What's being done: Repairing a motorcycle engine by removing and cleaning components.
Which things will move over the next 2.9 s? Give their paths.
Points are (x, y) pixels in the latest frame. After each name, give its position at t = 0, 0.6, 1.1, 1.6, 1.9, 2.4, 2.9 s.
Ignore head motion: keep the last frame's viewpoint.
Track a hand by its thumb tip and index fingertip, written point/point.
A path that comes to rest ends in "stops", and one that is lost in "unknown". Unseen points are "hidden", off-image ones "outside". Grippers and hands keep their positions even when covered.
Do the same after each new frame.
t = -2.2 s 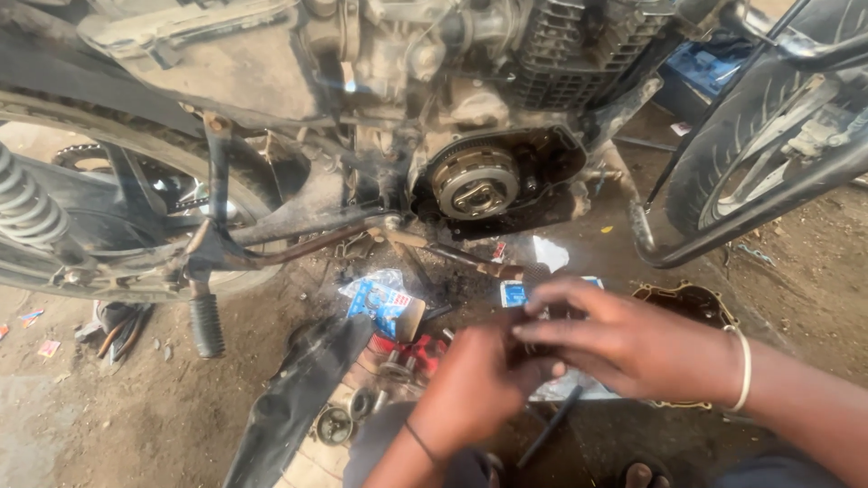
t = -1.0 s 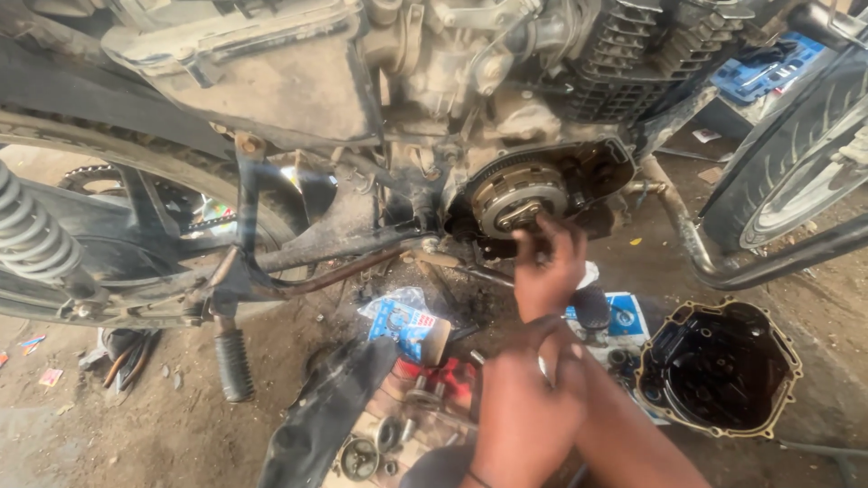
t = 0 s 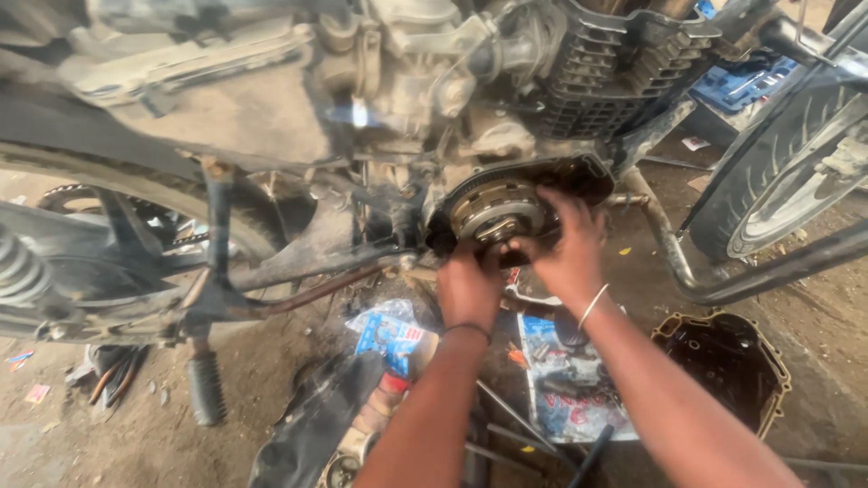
left hand: (496, 246)/(485, 250) (495, 243)/(484, 252) (494, 242)/(485, 250) (510, 251)/(484, 250) (505, 243)/(480, 246) (501, 240)/(484, 245) (496, 229)/(487, 251)

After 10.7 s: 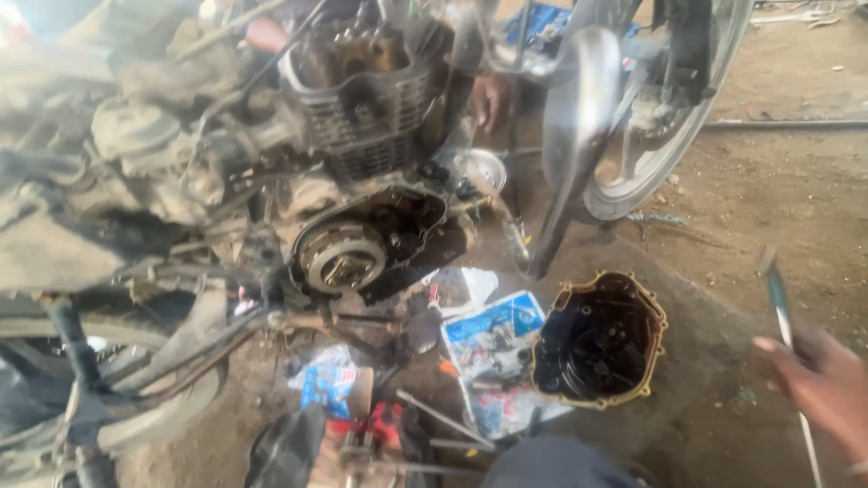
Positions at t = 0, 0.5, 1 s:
long flat screwdriver: (791, 352) (617, 288) (525, 141)
right hand: (765, 355)/(773, 360) (574, 244)/(578, 254) (538, 173)/(538, 177)

